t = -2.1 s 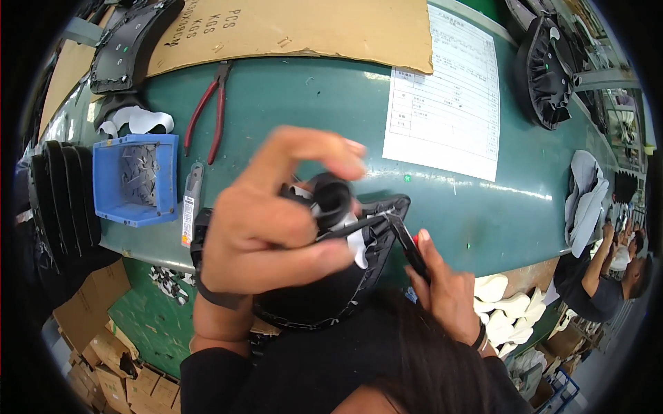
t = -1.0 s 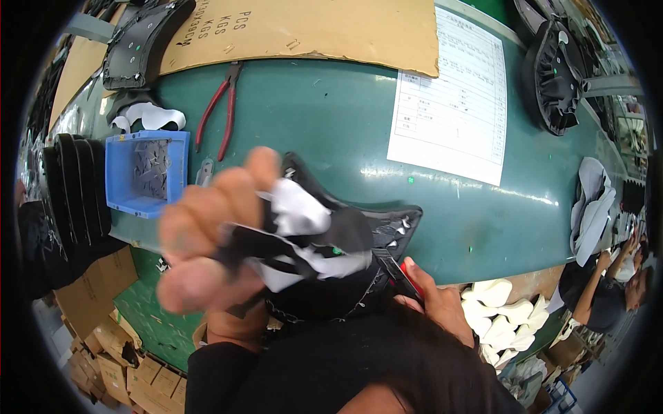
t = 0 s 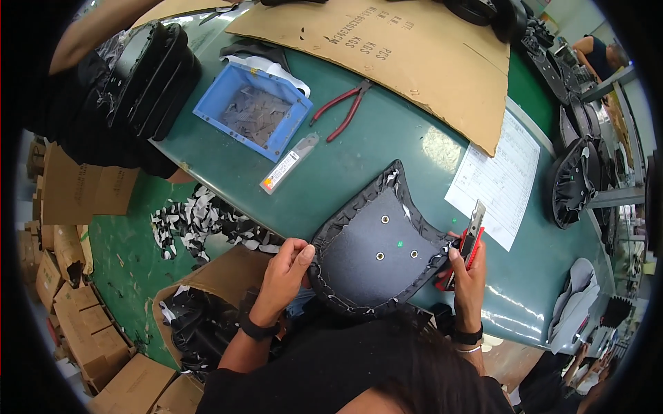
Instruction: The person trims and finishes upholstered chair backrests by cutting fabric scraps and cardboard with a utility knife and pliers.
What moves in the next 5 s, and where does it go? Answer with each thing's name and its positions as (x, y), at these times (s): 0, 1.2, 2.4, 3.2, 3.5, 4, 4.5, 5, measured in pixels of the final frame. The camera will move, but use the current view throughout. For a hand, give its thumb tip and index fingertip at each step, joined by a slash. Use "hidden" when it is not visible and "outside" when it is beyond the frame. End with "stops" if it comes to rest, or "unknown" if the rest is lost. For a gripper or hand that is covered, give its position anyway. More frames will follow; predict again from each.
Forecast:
red utility knife: (466, 246) (545, 228) (453, 259) (450, 309) (445, 304) (452, 247) (452, 259) (446, 219)
black padded backrest: (375, 246) outside hidden hidden hidden hidden hidden hidden
black padded backrest: (572, 182) (572, 182) (375, 265) (384, 255) (391, 247) (383, 251) (378, 238) (385, 224)
left hand: (312, 249)/(310, 250) (258, 121)/(264, 136) (403, 275)/(416, 263) (432, 287)/(422, 278) (446, 250)/(419, 251) (436, 227)/(419, 221) (439, 238)/(427, 230) (417, 180)/(410, 174)
right hand: (454, 248)/(461, 236) (534, 229)/(539, 228) (450, 273)/(456, 236) (449, 326)/(455, 291) (443, 326)/(453, 286) (453, 271)/(456, 233) (447, 283)/(457, 247) (455, 246)/(456, 212)

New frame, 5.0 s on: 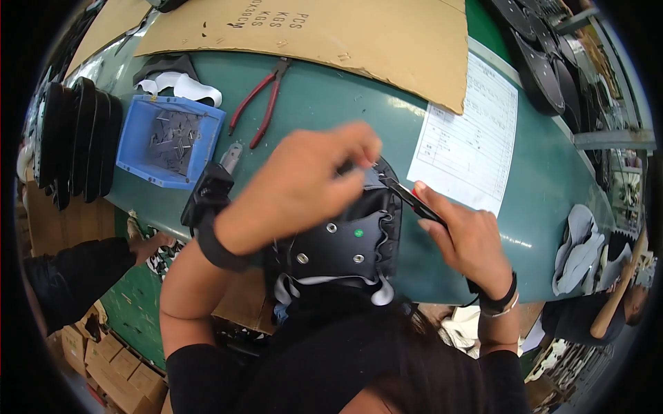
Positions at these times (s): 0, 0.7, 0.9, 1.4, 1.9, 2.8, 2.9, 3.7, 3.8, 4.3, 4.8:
red utility knife: (414, 202) (422, 249) (425, 285) (424, 243) (419, 226) (396, 241) (397, 239) (428, 254) (426, 250) (413, 278) (423, 251)
black padded backrest: (334, 233) (330, 218) (340, 224) (317, 215) (323, 218) (328, 223) (324, 221) (325, 266) (325, 266) (325, 266) (340, 271)
black and white fabric scrap: (357, 176) (325, 188) (372, 199) (320, 211) (392, 190) (337, 209) (354, 208) (320, 252) (325, 273) (252, 256) (220, 205)
left hand: (359, 176)/(348, 170) (387, 244)/(373, 235) (404, 217)/(378, 223) (399, 220)/(372, 228) (381, 190)/(374, 182) (363, 189)/(334, 197) (376, 211)/(344, 210) (292, 233)/(268, 234) (319, 223)/(291, 220) (71, 273)/(108, 272) (313, 240)/(304, 224)
right hand: (430, 231)/(425, 191) (431, 270)/(422, 231) (426, 299)/(428, 262) (425, 270)/(427, 230) (423, 249)/(429, 210) (399, 263)/(403, 221) (402, 261)/(404, 220) (439, 275)/(432, 236) (440, 273)/(432, 233) (404, 296)/(427, 260) (415, 260)/(425, 236)

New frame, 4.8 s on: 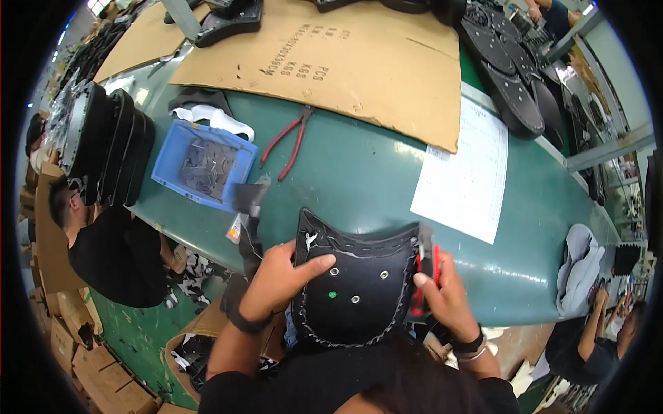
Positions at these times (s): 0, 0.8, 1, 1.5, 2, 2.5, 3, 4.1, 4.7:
red utility knife: (426, 269) (532, 132) (504, 84) (522, 117) (493, 137) hidden hidden hidden hidden
black padded backrest: (352, 285) outside outside outside outside hidden hidden hidden hidden
black and white fabric scrap: (249, 223) (285, 245) hidden hidden hidden hidden hidden hidden hidden
black padded backrest: (513, 98) (499, 87) (480, 22) (371, 5) (371, 5) hidden hidden hidden hidden
black backrest with untrimmed cover: hidden hidden hidden hidden hidden (259, 413) (259, 413) outside (244, 200)
black backrest with untrimmed cover: hidden hidden hidden hidden hidden hidden hidden (276, 367) (260, 301)
left hand: (329, 257)/(320, 247) (319, 294)/(321, 290) (424, 198)/(416, 198) unknown
right hand: (418, 277)/(427, 256) (532, 111)/(529, 115) (504, 61)/(498, 68) (516, 121)/(524, 119) (498, 149)/(502, 129) (335, 174)/(310, 134) (250, 403)/(236, 386) (254, 399)/(237, 398) (362, 205)/(333, 172)

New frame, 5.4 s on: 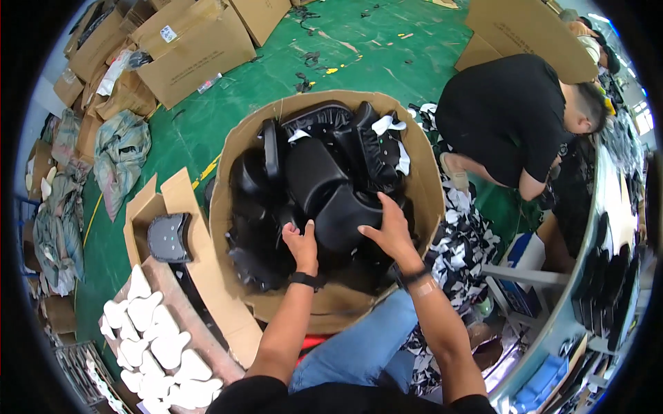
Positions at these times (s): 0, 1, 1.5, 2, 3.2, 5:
black padded backrest: (347, 219) (352, 192) hidden hidden hidden hidden
black padded backrest: hidden hidden (404, 204) (404, 204) (389, 144) outside
left hand: (311, 220)/(290, 223) (306, 205)/(313, 197) (350, 224)/(350, 226) (322, 223)/(325, 237) (358, 156)/(348, 148) outside
right hand: (366, 227)/(384, 193) (372, 228)/(368, 214) unknown

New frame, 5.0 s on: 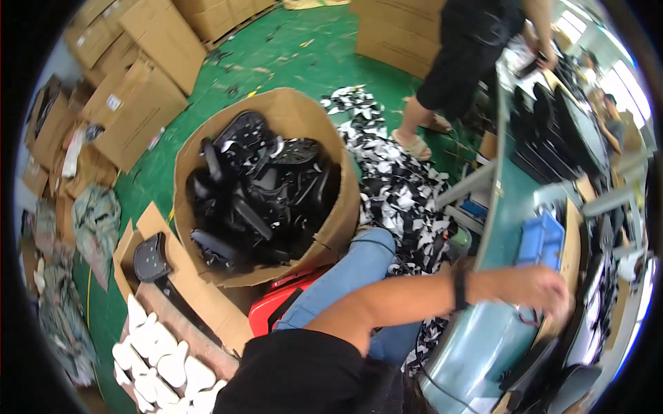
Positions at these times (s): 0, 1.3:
bunch of black backrests: (309, 197) (317, 174)
left hand: (570, 312)/(566, 317) (305, 179)/(290, 180)
right hand: (585, 306)/(613, 280) (322, 184)/(347, 162)

